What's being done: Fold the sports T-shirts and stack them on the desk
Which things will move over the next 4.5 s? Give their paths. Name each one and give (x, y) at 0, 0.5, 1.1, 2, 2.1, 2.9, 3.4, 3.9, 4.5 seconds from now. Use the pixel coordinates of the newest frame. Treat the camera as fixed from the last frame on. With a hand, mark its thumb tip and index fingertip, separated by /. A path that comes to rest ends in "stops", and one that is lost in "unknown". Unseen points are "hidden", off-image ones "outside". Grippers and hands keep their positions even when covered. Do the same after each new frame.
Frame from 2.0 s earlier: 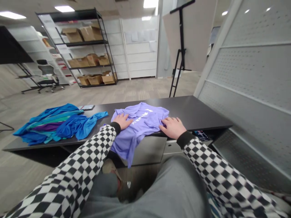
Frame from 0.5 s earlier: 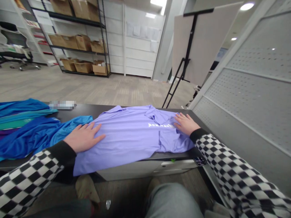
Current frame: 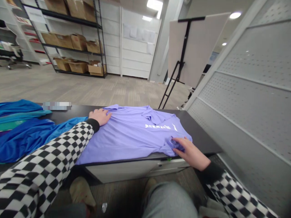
lavender sports T-shirt: (134, 133) (137, 135) (134, 136) (131, 138) (131, 138) (130, 138) (129, 135) (131, 137) (134, 138)
blue gradient sports T-shirt: (32, 136) (32, 136) (32, 136) (32, 136) (32, 136) (32, 136) (32, 136) (32, 136) (17, 140)
left hand: (112, 113)/(108, 112) (115, 143)/(116, 131) (107, 146)/(108, 133) (104, 102)/(102, 100) (109, 104)/(106, 100) (115, 116)/(113, 110) (101, 135)/(103, 122) (92, 146)/(93, 133) (53, 136)/(50, 135)
right hand: (173, 149)/(170, 140) (192, 166)/(194, 172) (174, 140)/(171, 131) (165, 95)/(165, 95) (164, 98)/(165, 95) (147, 110)/(149, 107) (164, 118)/(164, 114) (170, 132)/(172, 125) (120, 153)/(116, 147)

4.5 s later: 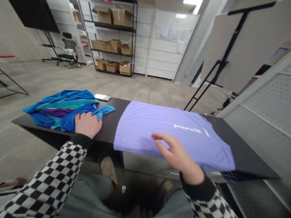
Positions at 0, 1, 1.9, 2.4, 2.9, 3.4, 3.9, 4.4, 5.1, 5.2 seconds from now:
lavender sports T-shirt: (168, 133) (168, 134) (174, 136) (168, 135) (172, 136) (160, 133) stops
blue gradient sports T-shirt: (82, 117) (99, 117) stops
left hand: (102, 119)/(99, 118) (129, 145)/(132, 134) (168, 108)/(169, 110) (150, 98)/(151, 101) unknown
right hand: (156, 143)/(151, 138) (174, 149)/(175, 138) (186, 130)/(185, 128) (186, 134)/(187, 133) (186, 132)/(188, 130) (187, 116)/(187, 113) (187, 118)/(189, 115) (185, 119)/(188, 115) (187, 119)/(190, 116) (187, 119)/(190, 116)

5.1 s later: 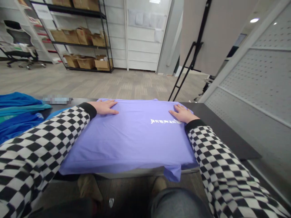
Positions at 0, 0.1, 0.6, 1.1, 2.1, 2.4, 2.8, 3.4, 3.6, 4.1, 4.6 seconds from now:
lavender sports T-shirt: (139, 133) (139, 133) (141, 133) (143, 133) (138, 132) (133, 131) (132, 134) (139, 134) (139, 130) (132, 135) (134, 141)
left hand: (118, 111)/(118, 104) (123, 108)/(122, 104) (148, 109)/(146, 103) (154, 104)/(151, 100) (137, 104)/(133, 98) (95, 119)/(93, 106) (94, 123)/(93, 112) (86, 132)/(92, 119) (91, 149)/(96, 133) (93, 148)/(97, 132) (76, 169)/(79, 162)
right hand: (170, 110)/(173, 106) (170, 110)/(173, 106) (169, 110)/(173, 105) (171, 108)/(173, 106) (172, 109)/(173, 107) (173, 108)/(175, 108) (177, 108)/(179, 106) (176, 129)/(175, 119) (175, 139)/(175, 127) (182, 144)/(179, 132) (201, 173)/(205, 170)

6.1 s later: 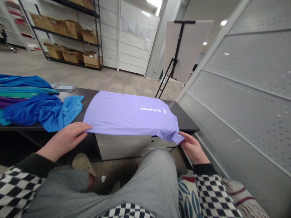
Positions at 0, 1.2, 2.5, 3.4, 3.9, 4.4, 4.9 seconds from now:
lavender sports T-shirt: (132, 115) (128, 108) (127, 108) (127, 107) (127, 108) (131, 108) (130, 112)
left hand: (87, 133)/(91, 128) (95, 107)/(90, 106) (102, 120)/(103, 118) (102, 121)/(104, 115) (99, 126)/(102, 117) (95, 127)/(98, 116) (90, 133)/(93, 122)
right hand: (180, 141)/(179, 134) (162, 107)/(162, 105) (157, 104)/(157, 104) (156, 104)/(156, 102) (166, 125)/(164, 120) (169, 125)/(168, 119) (174, 130)/(172, 125)

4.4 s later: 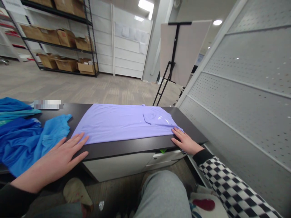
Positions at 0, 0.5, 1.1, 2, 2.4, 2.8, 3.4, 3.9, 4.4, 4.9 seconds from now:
lavender sports T-shirt: (127, 123) (126, 129) (120, 136) (120, 134) (124, 135) (122, 135) (126, 134) (127, 131) (129, 132) (130, 131)
left hand: (84, 153)/(89, 137) (77, 164)/(82, 146) (94, 104)/(93, 104) (84, 120)/(82, 120) (86, 134)/(89, 128) (87, 134)/(89, 132) (86, 133)/(88, 132) (85, 132)/(91, 125) (87, 130)/(91, 125) (71, 123)/(77, 121)
right hand: (172, 138)/(171, 130) (179, 147)/(176, 139) (153, 104)/(148, 101) (168, 126)/(171, 127) (167, 126)/(163, 125) unknown

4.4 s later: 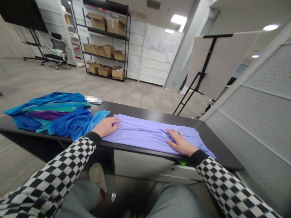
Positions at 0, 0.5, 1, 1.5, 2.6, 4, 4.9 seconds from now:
lavender sports T-shirt: (150, 134) (152, 134) (137, 134) (137, 133) (172, 139) (159, 132) (157, 133)
left hand: (118, 124)/(120, 122) (108, 117)/(112, 116) (109, 136)/(104, 140) (114, 139)/(114, 141) (211, 155)/(212, 155) (145, 135)/(145, 133) (188, 161)/(188, 157)
right hand: (166, 140)/(165, 130) (162, 142)/(157, 134) (123, 115)/(116, 115) (125, 113)/(123, 115) (191, 126)/(191, 124) (144, 113)/(142, 114) (183, 127)/(180, 126)

